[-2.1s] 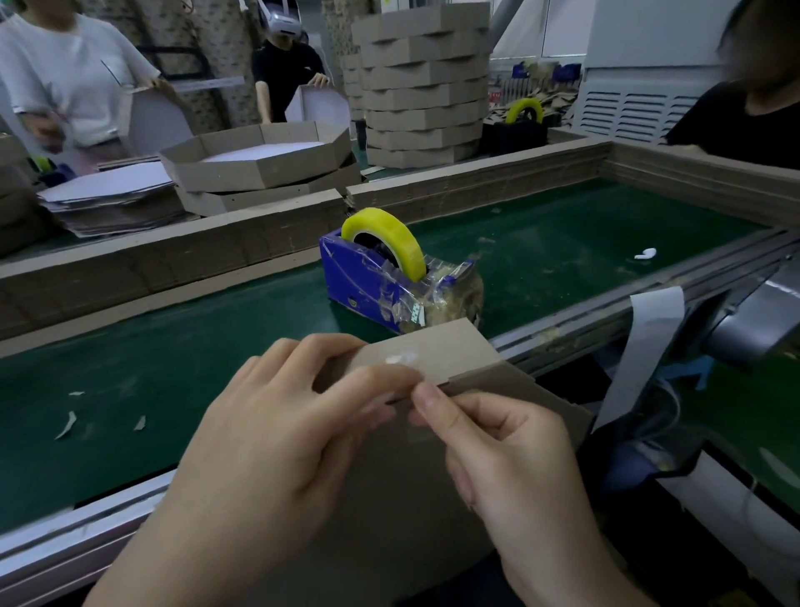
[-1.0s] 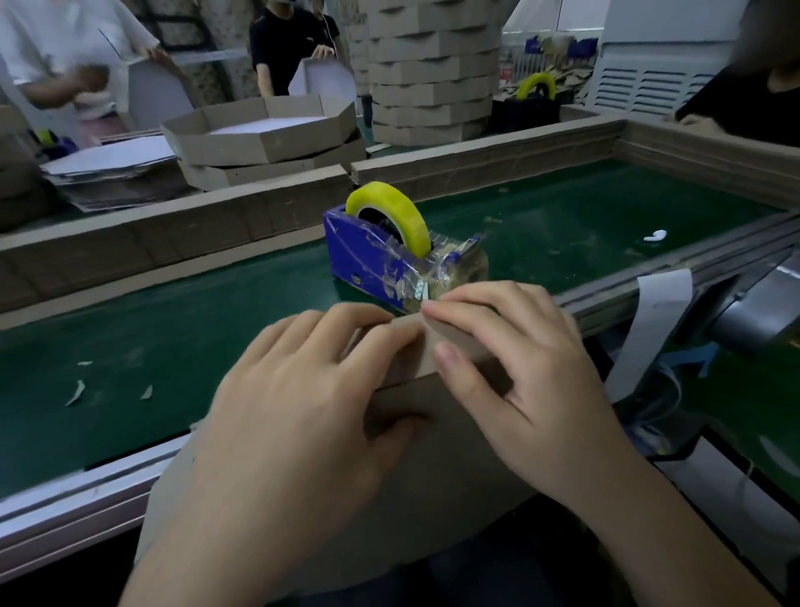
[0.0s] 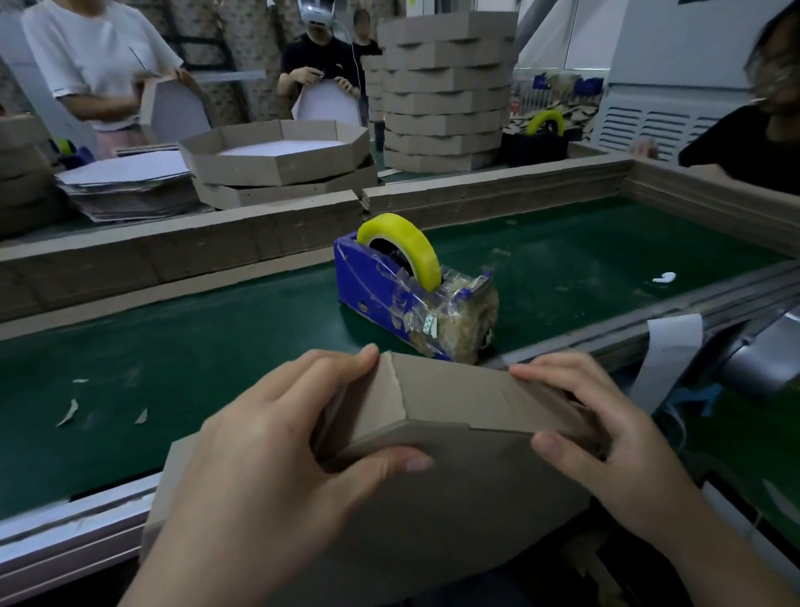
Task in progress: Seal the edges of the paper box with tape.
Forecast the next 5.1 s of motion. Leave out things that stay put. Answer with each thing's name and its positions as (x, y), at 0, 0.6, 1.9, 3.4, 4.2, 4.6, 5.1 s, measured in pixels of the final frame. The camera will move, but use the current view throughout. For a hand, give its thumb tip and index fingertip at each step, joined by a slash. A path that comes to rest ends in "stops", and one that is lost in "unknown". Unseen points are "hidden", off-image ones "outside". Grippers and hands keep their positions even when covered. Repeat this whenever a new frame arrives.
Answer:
left hand: (437, 467)/(393, 355) (423, 468)/(383, 353) (425, 459)/(383, 349) (402, 437)/(380, 421) (404, 430)/(393, 381) unknown
right hand: (534, 432)/(504, 371) (455, 259)/(456, 276) (504, 318)/(512, 338) (410, 397)/(493, 413) (459, 276)/(465, 280) (470, 266)/(483, 274) (506, 295)/(528, 303)

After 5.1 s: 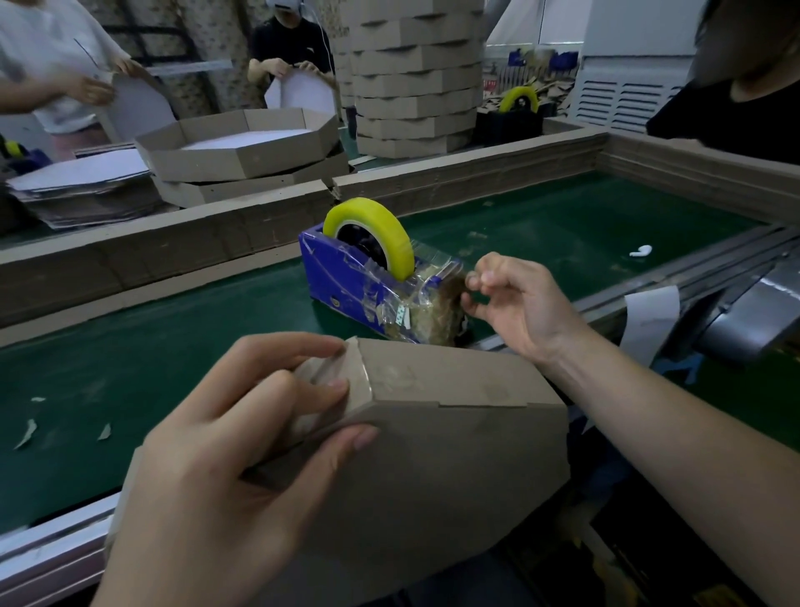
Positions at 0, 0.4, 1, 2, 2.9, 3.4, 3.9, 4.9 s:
octagonal cardboard box: (347, 479) (351, 475) (347, 488) (354, 499) (318, 518) (358, 502) (332, 517) (315, 516)
right hand: (478, 280)/(499, 287) (476, 292)/(496, 309) (358, 308)/(379, 329) (344, 348)/(402, 374) (443, 339)/(418, 380) (453, 281)/(453, 335) (348, 362)/(388, 365) (326, 340)/(331, 346)

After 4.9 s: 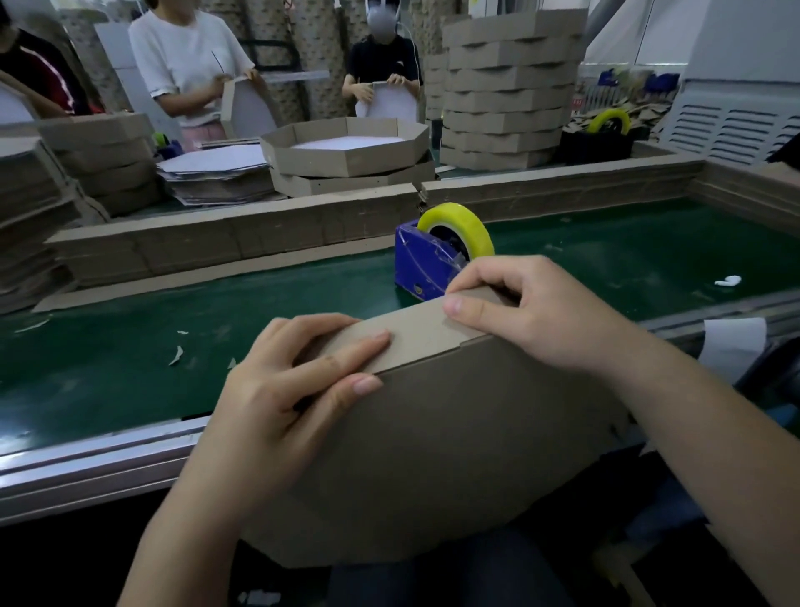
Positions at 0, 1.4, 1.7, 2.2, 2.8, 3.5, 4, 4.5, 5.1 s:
left hand: (372, 366)/(379, 323) (409, 353)/(424, 319) (410, 353)/(426, 323) (419, 351)/(431, 316) (420, 348)/(430, 312) (417, 352)/(407, 338) (420, 360)/(419, 346) (416, 367)/(434, 350) (435, 343)/(411, 351)
right hand: (439, 302)/(438, 310) (508, 255)/(508, 275) (514, 263)/(515, 268) (538, 256)/(552, 263) (555, 288)/(579, 294) (562, 289)/(573, 300) (448, 346)/(444, 365) (446, 357)/(433, 393) (420, 377)/(425, 427)

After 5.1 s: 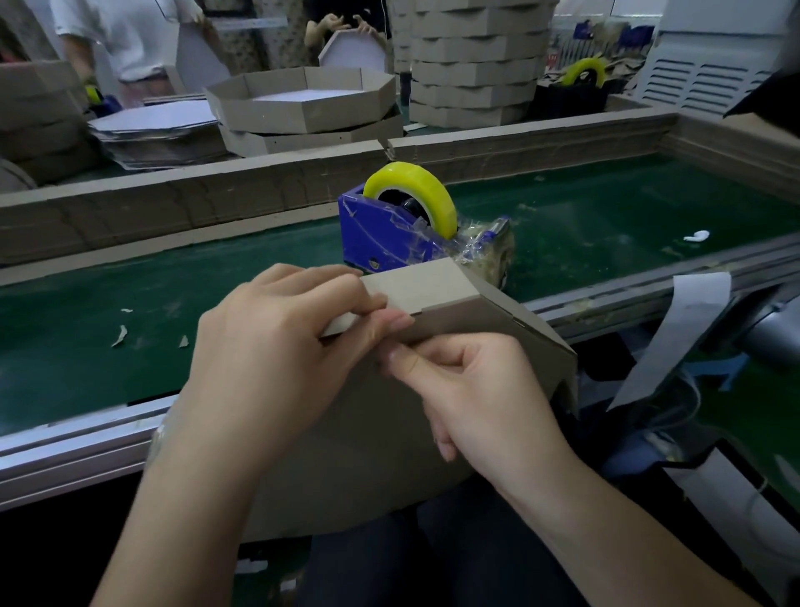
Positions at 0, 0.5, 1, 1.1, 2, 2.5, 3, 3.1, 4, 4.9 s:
octagonal cardboard box: (375, 407) (344, 414) (389, 413) (377, 421) (364, 421) (357, 423) (346, 415) (346, 413) (352, 413) (357, 414)
blue tape dispenser with yellow roll: (422, 230) (422, 230) (422, 230) (422, 230) (422, 230) (419, 234) (466, 222) (467, 221) (471, 215) (471, 215)
left hand: (395, 308)/(371, 318) (457, 345)/(433, 281) (366, 344)/(371, 291) (382, 343)/(399, 303) (398, 336)/(420, 308) (397, 334)/(419, 309) (394, 333)/(416, 312) (398, 329)/(420, 309) (403, 326)/(424, 307) (412, 325)/(431, 306)
right hand: (381, 347)/(389, 399) (470, 298)/(450, 245) (476, 273)/(485, 291) (451, 281)/(463, 299) (422, 287)/(439, 293) (454, 260)/(495, 204) (468, 239)/(527, 218) (467, 236)/(522, 219) (522, 197)/(524, 197) (551, 243)/(571, 257)

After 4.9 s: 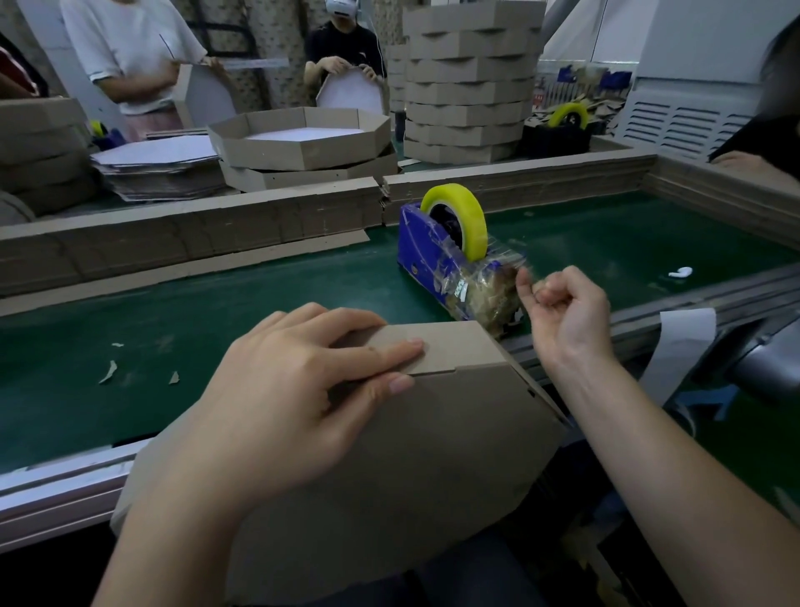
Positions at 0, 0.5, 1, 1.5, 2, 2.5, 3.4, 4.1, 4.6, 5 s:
octagonal cardboard box: (350, 461) (352, 460) (352, 464) (352, 465) (352, 468) (342, 468) (354, 457) (339, 460) (330, 468) (330, 461)
left hand: (405, 370)/(425, 348) (411, 369)/(430, 345) (415, 376)/(397, 363) (408, 390)/(395, 346) (415, 355)/(413, 372) (396, 376)/(378, 368) (345, 392)/(367, 331) (385, 377)/(408, 352) (386, 376)/(408, 345) (384, 371)/(406, 344)
right hand: (541, 281)/(561, 296) (536, 295)/(540, 309) (511, 300)/(491, 301) (442, 413)/(402, 400) (412, 435)/(383, 423) (454, 395)/(434, 404) (470, 326)/(457, 336) (430, 316)/(403, 326) (502, 231)/(494, 257) (496, 249)/(491, 255)

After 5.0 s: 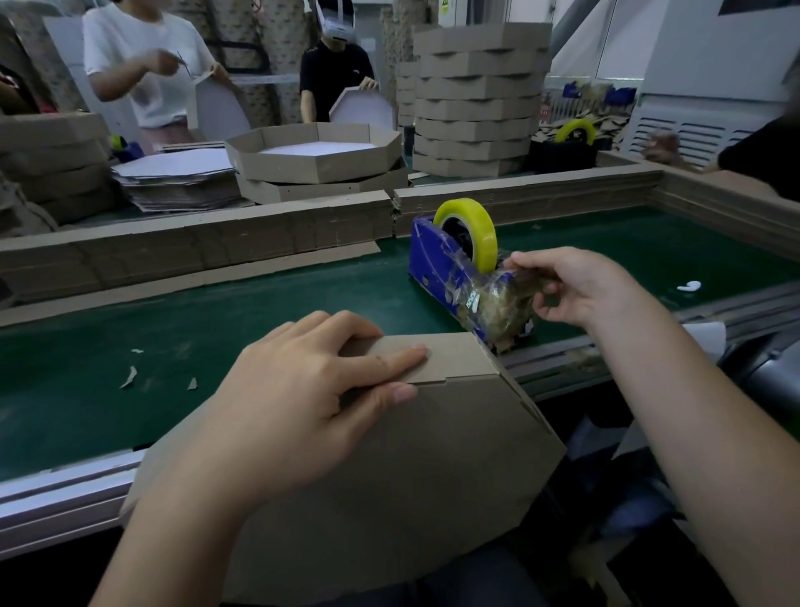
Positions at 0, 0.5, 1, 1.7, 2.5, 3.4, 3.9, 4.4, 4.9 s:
octagonal cardboard box: (352, 466) (358, 463) (361, 463) (367, 462) (380, 463) (362, 465) (367, 467) (369, 451) (355, 442)
left hand: (406, 379)/(424, 353) (414, 375)/(429, 349) (418, 374)/(432, 348) (421, 372)/(424, 364) (417, 382)/(412, 365) (429, 383)/(402, 392) (390, 436)/(407, 368) (428, 405)/(416, 367) (425, 394)/(421, 360)
right hand: (508, 262)/(503, 268) (532, 268)/(541, 269) (537, 298)/(549, 310) (501, 305)/(492, 310) (449, 379)/(419, 396) (426, 429)/(383, 449) (442, 348)/(432, 348) (442, 358)/(416, 337) (520, 239)/(513, 266)

